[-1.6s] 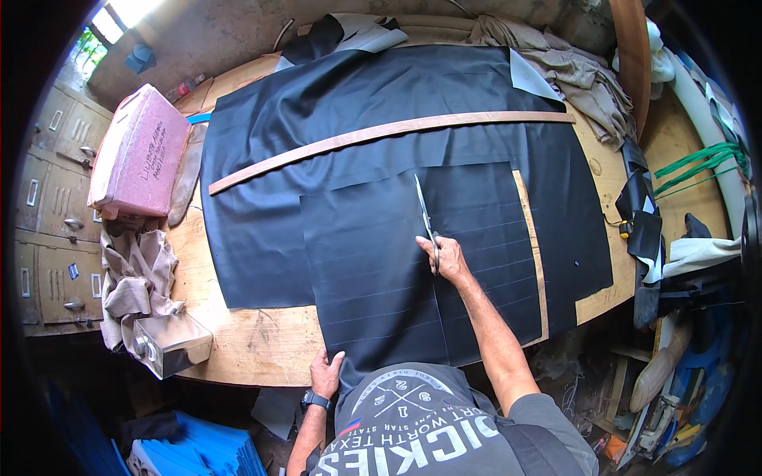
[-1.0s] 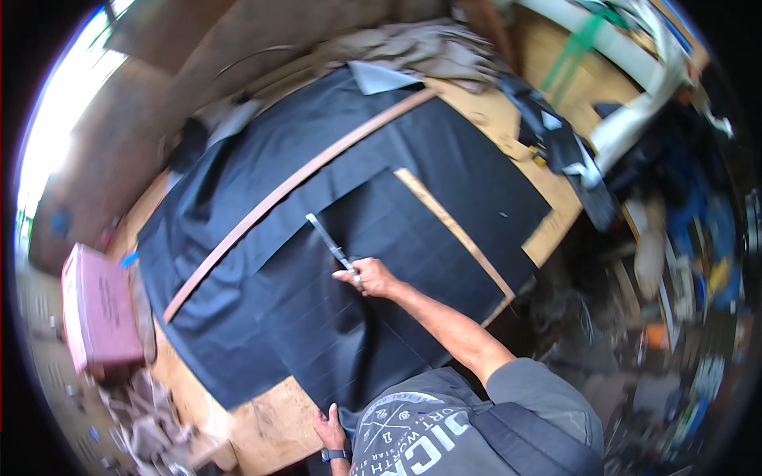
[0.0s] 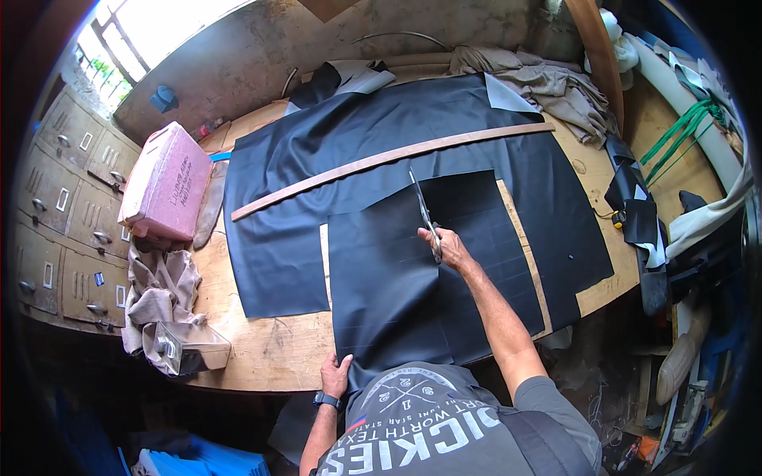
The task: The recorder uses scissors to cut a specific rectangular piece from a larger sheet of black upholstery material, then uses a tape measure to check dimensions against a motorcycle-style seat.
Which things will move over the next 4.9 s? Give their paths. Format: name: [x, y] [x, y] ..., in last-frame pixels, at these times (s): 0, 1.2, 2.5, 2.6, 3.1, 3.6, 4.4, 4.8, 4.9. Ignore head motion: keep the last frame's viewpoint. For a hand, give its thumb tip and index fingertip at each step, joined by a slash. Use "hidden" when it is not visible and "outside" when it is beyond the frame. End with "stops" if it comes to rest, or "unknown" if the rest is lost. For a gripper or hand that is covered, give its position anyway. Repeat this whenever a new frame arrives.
large metal scissors: [426, 219] [557, 272] stops
black rectangular upholstery piece: [383, 280] [449, 142] [468, 262] [468, 263] [468, 260] [471, 260] [552, 268] [654, 203] [658, 192]
black rectangular upholstery piece: [488, 256] [473, 270] hidden hidden hidden hidden hidden hidden hidden
left hand: [350, 357]/[347, 355] [388, 161]/[400, 137] [423, 246]/[421, 248] [425, 249]/[422, 252] [428, 262]/[415, 246] [419, 310]/[414, 297] [478, 218]/[478, 217] [647, 135]/[648, 129] [660, 133]/[659, 129]
right hand: [419, 230]/[434, 249] [522, 300]/[521, 301] [517, 324]/[518, 334] [517, 329]/[516, 339] [527, 319]/[545, 314] [513, 315]/[513, 319] [632, 278]/[623, 269] [698, 275]/[696, 269] [698, 269]/[695, 261]

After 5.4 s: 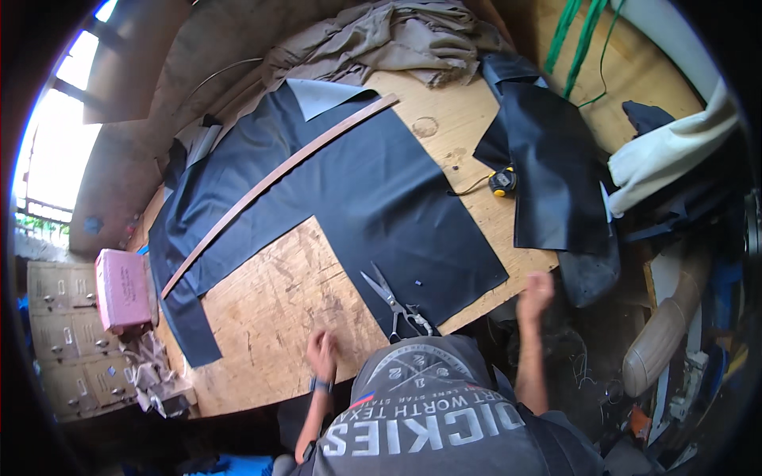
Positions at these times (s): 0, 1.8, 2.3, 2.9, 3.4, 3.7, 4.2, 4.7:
large metal scissors: [398, 308] [482, 299] [482, 293] [487, 369] [448, 418] [441, 321] [419, 267] [424, 255]
long wooden ruler: [264, 183] [269, 295] [217, 340] [187, 308] stops
large black upholstery sheet: [276, 188] [276, 188] [276, 188] [276, 188] [313, 161] [311, 168] [311, 174] [311, 174]
left hand: [326, 333]/[327, 331] [272, 308]/[265, 304] [239, 360]/[237, 364] [339, 273]/[332, 257] [351, 210]/[345, 208] [351, 217]/[333, 202] [340, 214]/[326, 205] [353, 236]/[329, 220]
right hand: [533, 272]/[531, 274] [473, 297]/[486, 299] [475, 291]/[487, 295] [485, 356]/[486, 363] [438, 416]/[440, 424] [439, 329]/[448, 323] [421, 272]/[423, 267] [418, 264]/[423, 265]

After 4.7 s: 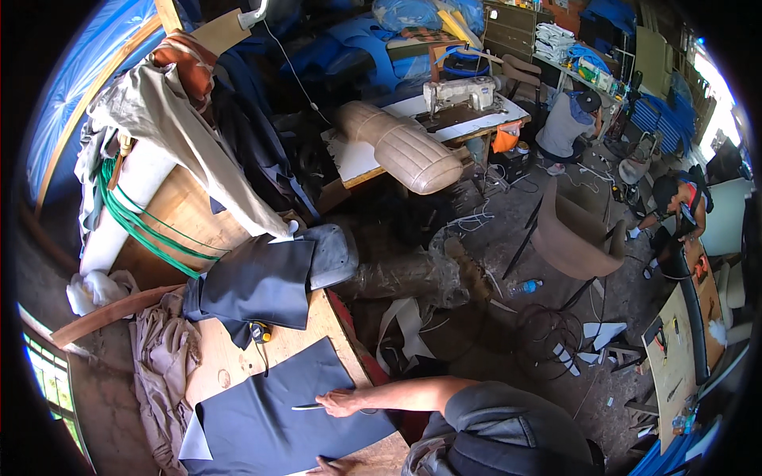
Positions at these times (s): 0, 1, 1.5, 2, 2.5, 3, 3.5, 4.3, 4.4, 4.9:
large metal scissors: [319, 406] [465, 357] [482, 375] [451, 391] [447, 391] [439, 397] [419, 406] [347, 465] [356, 473] [369, 453]
large black upholstery sheet: [256, 440] [213, 458] outside outside outside outside outside stops
left hand: [314, 458]/[302, 475] [219, 465]/[228, 465] outside [321, 459]/[297, 456] outside [352, 471]/[328, 474] outside outside outside [334, 443]/[321, 441]
right hand: [328, 412]/[329, 407] [457, 361]/[456, 360] [475, 380]/[473, 378] [457, 397]/[454, 393] [448, 393]/[448, 394] [444, 398]/[442, 397] [425, 406]/[426, 404] [356, 453]/[358, 442] [365, 466]/[365, 457] [360, 406]/[361, 408]

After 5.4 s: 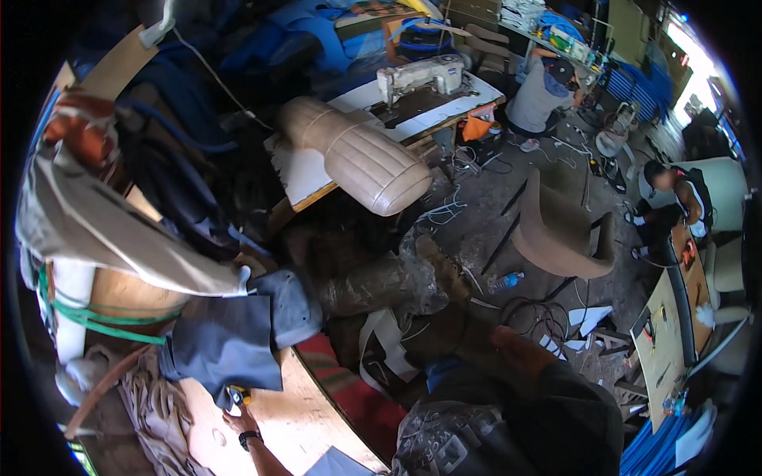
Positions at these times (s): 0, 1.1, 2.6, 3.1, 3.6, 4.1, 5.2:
yellow and black tape measure: [236, 397] [348, 381] [471, 188] [471, 196] [472, 202] [473, 193] [456, 162]
left hand: [241, 405]/[221, 407] [341, 405]/[331, 402] [475, 196]/[465, 200] [463, 205]/[463, 210] [462, 214]/[460, 218] [461, 204]/[458, 209] [448, 165]/[443, 166]
right hand: [486, 340]/[491, 340] [475, 281]/[479, 283] [462, 185]/[460, 187] [434, 181]/[430, 185] [415, 181]/[415, 185] [408, 155]/[410, 158] [388, 148]/[394, 163]

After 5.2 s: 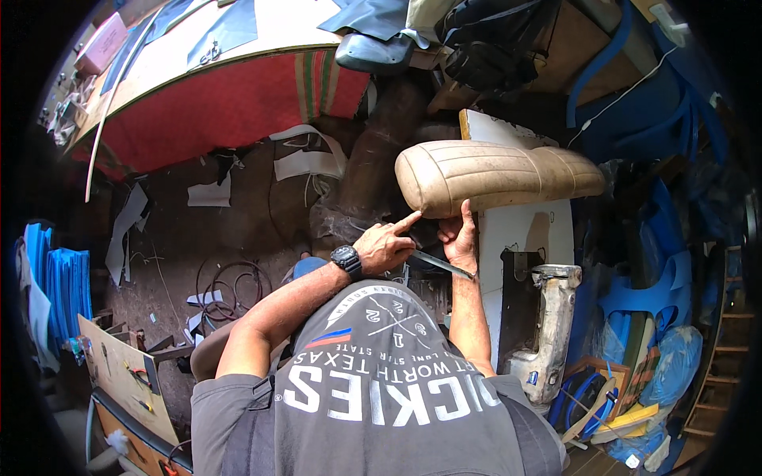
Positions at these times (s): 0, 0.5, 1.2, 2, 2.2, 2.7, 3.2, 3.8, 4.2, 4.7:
yellow and black tape measure: [395, 246] [368, 232] [368, 224] [370, 224] [370, 225] [362, 240] [335, 270] [329, 256] [338, 253] [244, 203]
left hand: [407, 254]/[410, 250] [380, 232]/[375, 232] [381, 223]/[374, 224] [385, 222]/[376, 221] [384, 224]/[375, 223] [376, 239]/[367, 240] [348, 264]/[340, 266] [342, 248]/[338, 252] [350, 240]/[353, 247] [254, 186]/[257, 197]
right hand: [469, 202]/[452, 207] [470, 209]/[449, 209] [468, 208]/[450, 213] [468, 208]/[450, 217] [468, 208]/[449, 217] [458, 216]/[437, 221] [436, 261]/[417, 272] [394, 282]/[394, 292] [364, 256]/[365, 263] [345, 242]/[342, 238]

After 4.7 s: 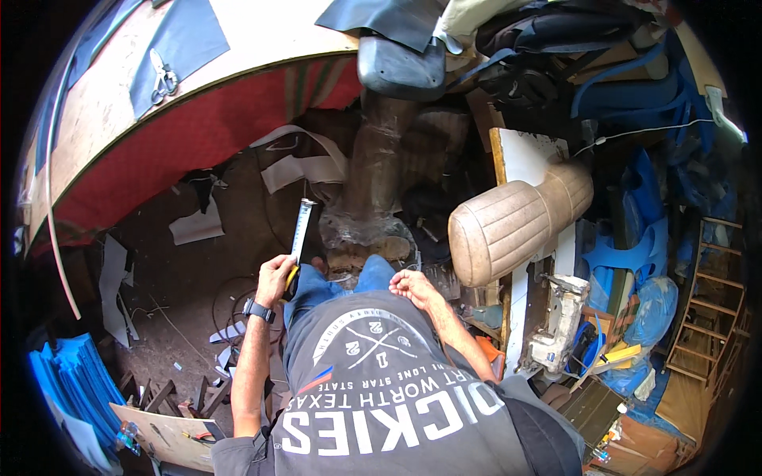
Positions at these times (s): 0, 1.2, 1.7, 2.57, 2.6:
yellow and black tape measure: [288, 278] [273, 200] [297, 242] [151, 202] [145, 200]
left hand: [293, 257]/[297, 265] [269, 166]/[280, 168] [287, 180]/[293, 187] [137, 184]/[144, 183] [129, 182]/[136, 181]
right hand: [398, 284]/[393, 280] [274, 173]/[267, 177] [305, 216]/[288, 224] [172, 81]/[189, 73] [169, 76]/[187, 66]

